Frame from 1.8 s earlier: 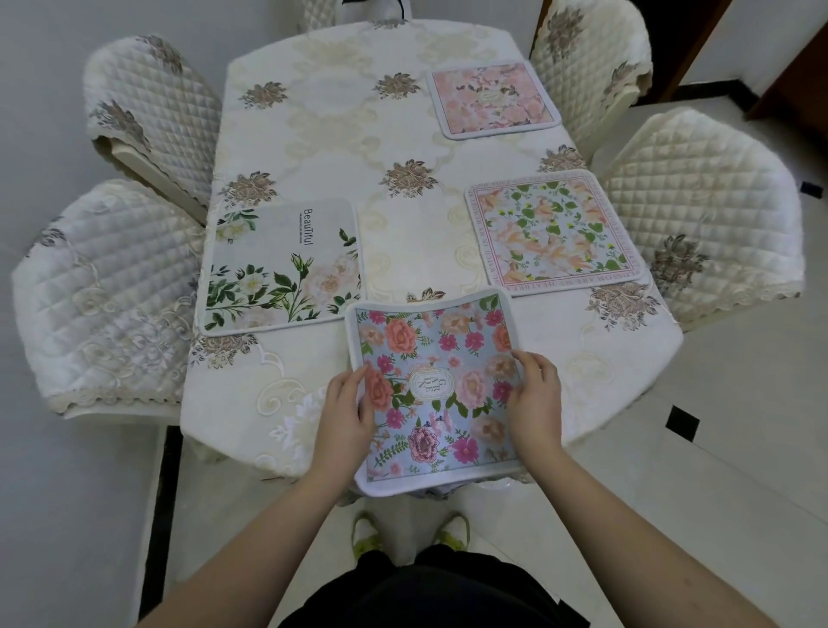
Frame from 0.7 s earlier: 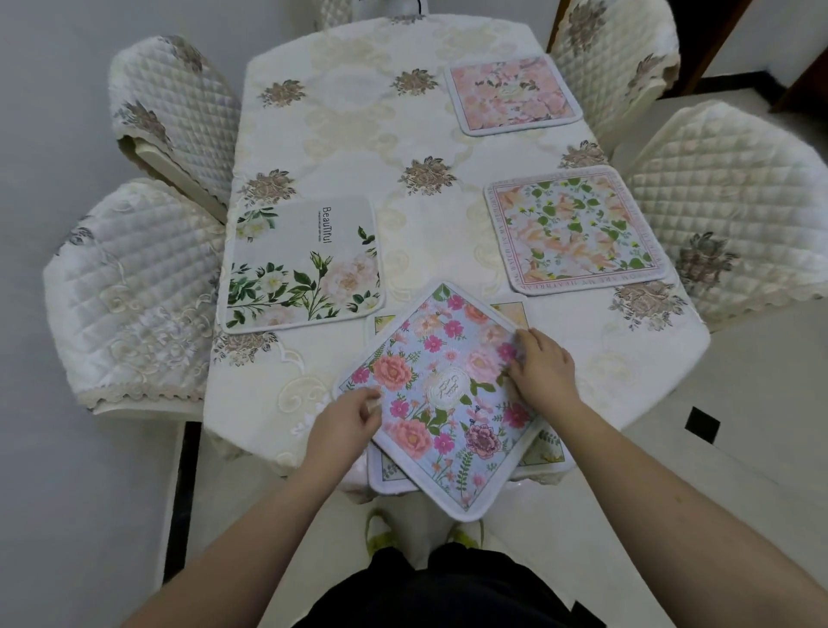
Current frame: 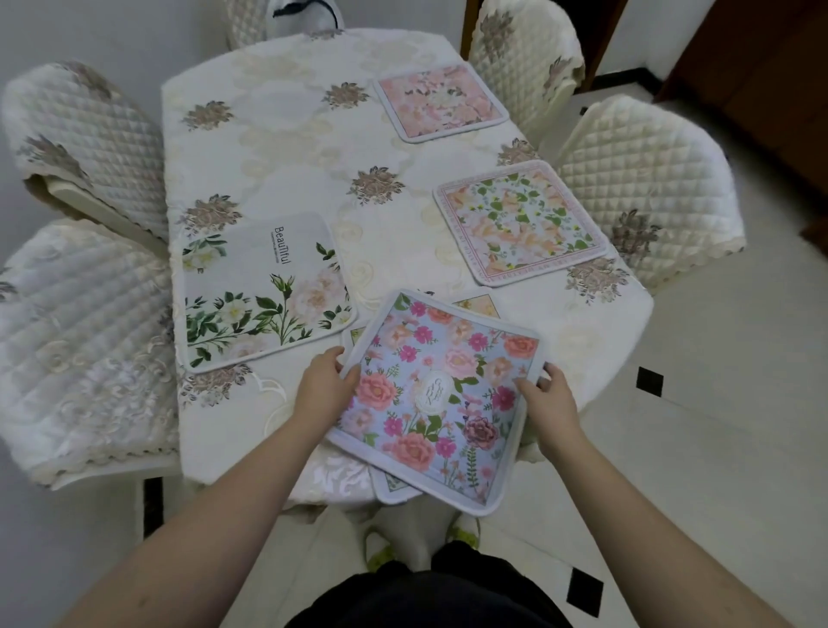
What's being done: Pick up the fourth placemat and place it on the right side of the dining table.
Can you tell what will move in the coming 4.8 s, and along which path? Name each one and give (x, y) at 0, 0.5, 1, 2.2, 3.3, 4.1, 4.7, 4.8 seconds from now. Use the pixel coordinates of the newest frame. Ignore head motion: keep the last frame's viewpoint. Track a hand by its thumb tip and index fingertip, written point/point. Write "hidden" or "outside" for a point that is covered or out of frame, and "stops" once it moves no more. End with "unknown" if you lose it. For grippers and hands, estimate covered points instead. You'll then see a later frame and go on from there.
blue placemat with pink roses: (433, 392) (421, 405) (387, 432) outside outside outside outside outside
left hand: (357, 365)/(342, 350) (342, 386)/(335, 392) (280, 439)/(277, 422) outside outside outside outside outside
right hand: (516, 376)/(535, 360) (498, 422)/(509, 383) (477, 425)/(484, 384) outside outside outside (4, 207)/outside (24, 204)/(13, 172)

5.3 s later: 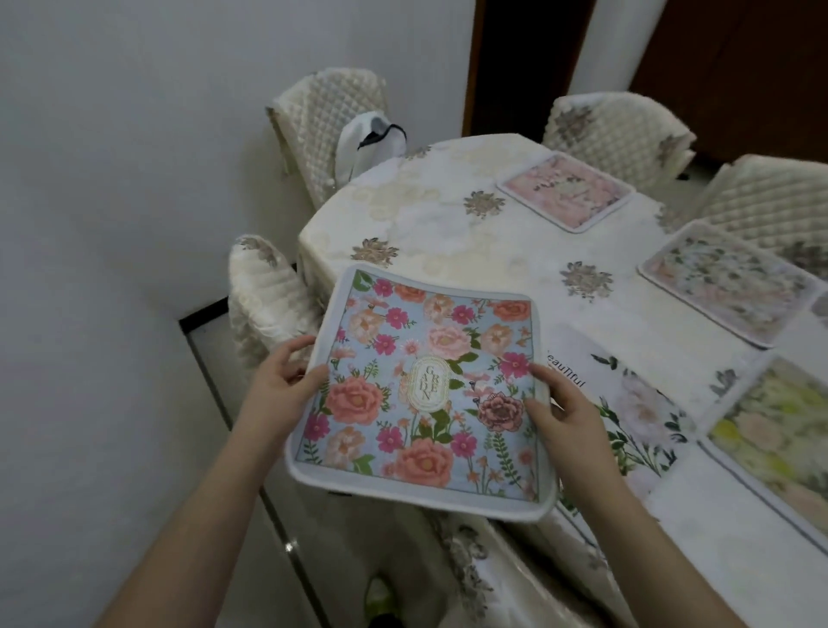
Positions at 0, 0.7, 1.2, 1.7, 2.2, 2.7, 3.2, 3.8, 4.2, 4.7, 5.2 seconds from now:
blue placemat with pink roses: (428, 385) (483, 370) (471, 346) (453, 331) (440, 312) (405, 288) (410, 277) (420, 290) (421, 291) (419, 285) (418, 284)
left hand: (329, 364)/(320, 340) (406, 320)/(408, 298) (412, 294)/(415, 278) (405, 280)/(411, 265) (392, 266)/(398, 250) (373, 246)/(379, 236) (378, 241)/(383, 232) (383, 253)/(389, 244) (384, 256)/(390, 245) (395, 247)/(404, 239) (438, 263)/(454, 252)
right hand: (527, 394)/(527, 364) (569, 408)/(582, 381) (545, 386)/(560, 363) (510, 371)/(528, 353) (493, 346)/(510, 331) (441, 315)/(454, 302) (445, 302)/(460, 293) (453, 325)/(466, 315) (452, 324)/(468, 316) (450, 302)/(469, 295) (446, 268)/(465, 261)

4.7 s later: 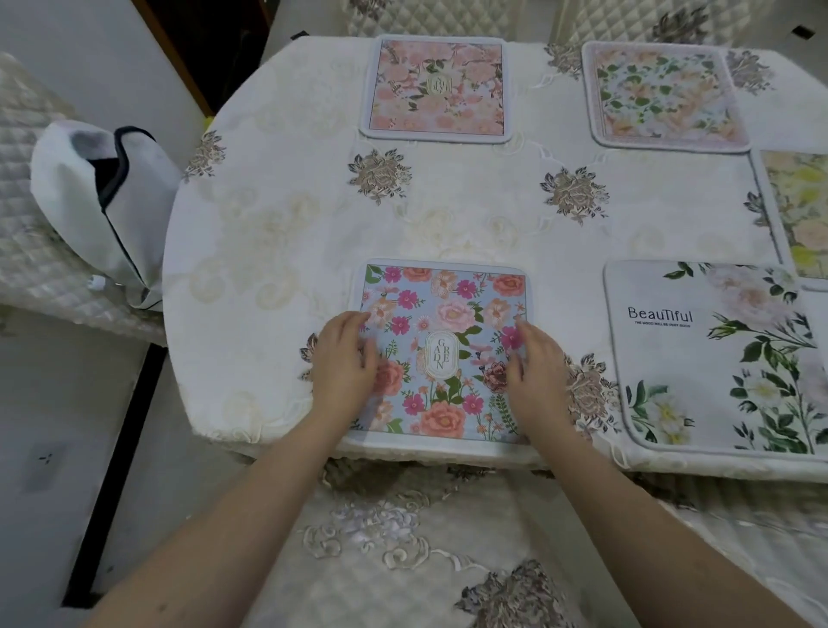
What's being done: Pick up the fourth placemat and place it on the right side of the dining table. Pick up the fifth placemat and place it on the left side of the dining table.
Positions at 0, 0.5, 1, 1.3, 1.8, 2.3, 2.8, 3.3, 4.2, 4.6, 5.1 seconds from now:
left hand: (368, 336)/(363, 313) (428, 305)/(427, 272) (380, 301)/(365, 266) (404, 326)/(391, 294) (404, 385)/(395, 344) (377, 379)/(364, 352) (483, 406)/(468, 356) (646, 473)/(609, 402) outside outside outside
right hand: (515, 351)/(520, 321) (443, 303)/(449, 273) (497, 298)/(518, 270) (470, 325)/(483, 297) (470, 383)/(482, 348) (510, 400)/(522, 363) (565, 453)/(594, 399) (704, 500)/(722, 442) outside outside outside

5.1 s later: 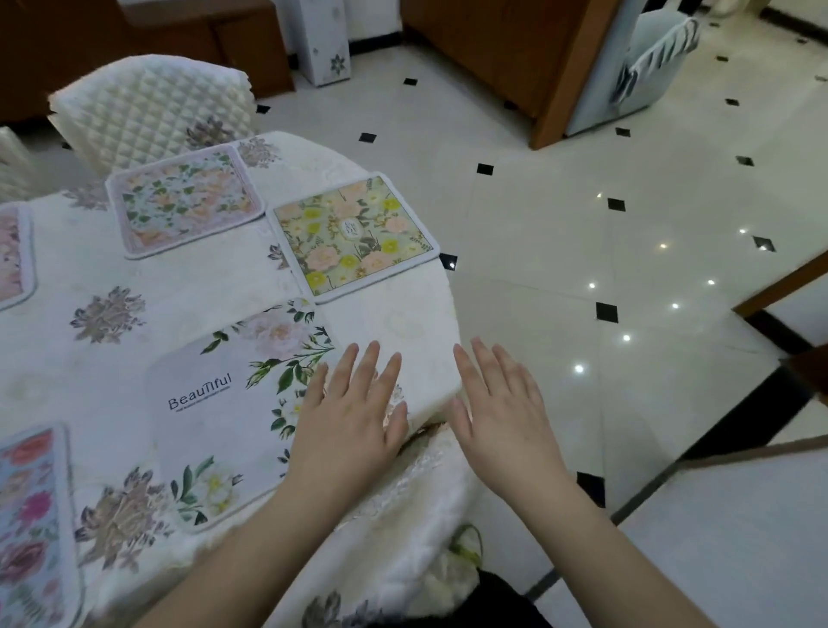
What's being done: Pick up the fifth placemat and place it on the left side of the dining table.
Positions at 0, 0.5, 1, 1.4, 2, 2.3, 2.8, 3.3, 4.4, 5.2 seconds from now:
left hand: (401, 400)/(391, 356) (440, 357)/(416, 327) (470, 324)/(448, 291) (549, 276)/(524, 244) (544, 226)/(520, 198) (500, 199)/(477, 174) (456, 166)/(426, 155) (430, 160)/(396, 154) (375, 216)/(354, 237) (377, 255)/(364, 275)
right hand: (455, 391)/(461, 340) (486, 343)/(483, 298) (508, 311)/(504, 269) (584, 260)/(574, 224) (573, 214)/(562, 185) (533, 178)/(523, 144) (484, 145)/(465, 128) (440, 131)/(414, 111) (352, 193)/(322, 197) (338, 195)/(315, 199)

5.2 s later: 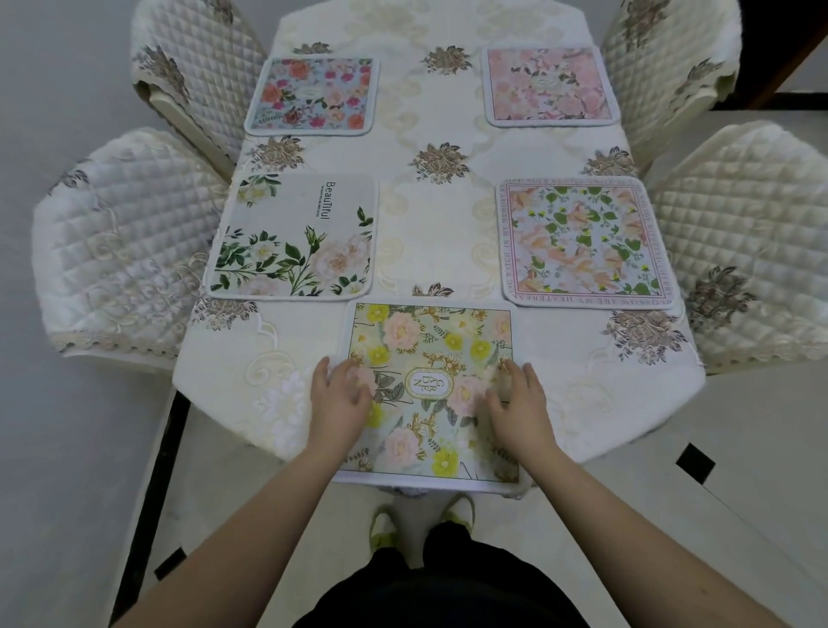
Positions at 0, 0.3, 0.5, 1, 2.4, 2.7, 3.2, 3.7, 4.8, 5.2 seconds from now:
green placemat with yellow and pink flowers: (428, 385) (431, 397) (430, 410) (420, 407) (422, 424) (441, 435) (565, 491) outside outside outside
left hand: (362, 385)/(351, 361) (339, 376)/(326, 360) (339, 381)/(339, 377) (322, 415)/(318, 417) (367, 362)/(360, 331) (374, 381)/(372, 352) (480, 415)/(483, 375) (734, 533)/(744, 492) outside outside
right hand: (491, 390)/(507, 362) (514, 391)/(533, 369) (521, 405)/(524, 371) (499, 371)/(499, 336) (490, 479)/(502, 457) (526, 482)/(537, 453) (689, 575)/(730, 552) outside outside outside

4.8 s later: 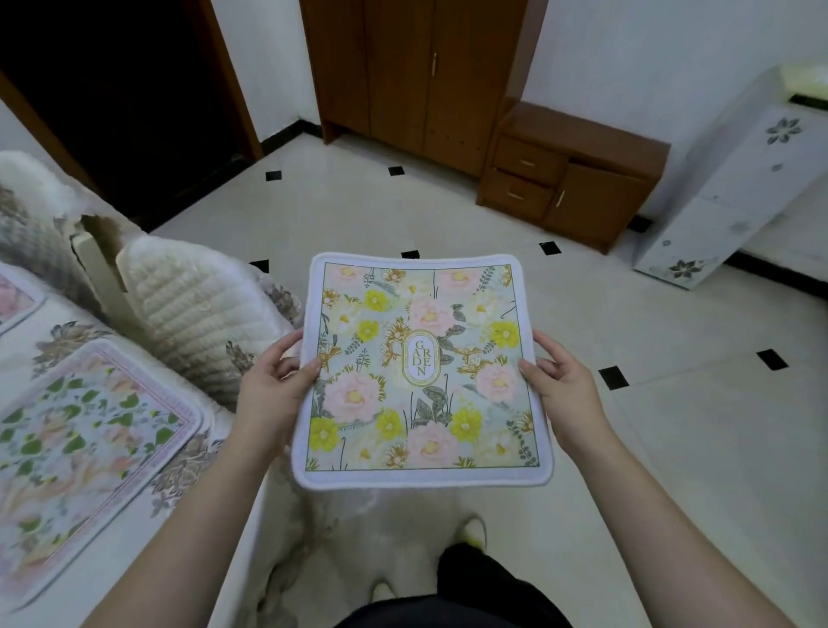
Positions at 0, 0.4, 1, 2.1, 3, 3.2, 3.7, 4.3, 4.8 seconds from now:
green placemat with yellow and pink flowers: (420, 359) (454, 265) (406, 183) (295, 58) (119, 18) (97, 23) (52, 26) outside outside
left hand: (318, 362)/(306, 330) (368, 271)/(351, 248) (332, 192)/(319, 173) (233, 69)/(218, 57) (50, 33)/(33, 21) (30, 38)/(12, 27) outside outside outside
right hand: (517, 363)/(525, 329) (533, 265)/(537, 240) (472, 176)/(471, 152) (345, 45)/(339, 30) (173, 1)/outside (150, 5)/outside (99, 12)/(85, 1) (7, 35)/outside outside

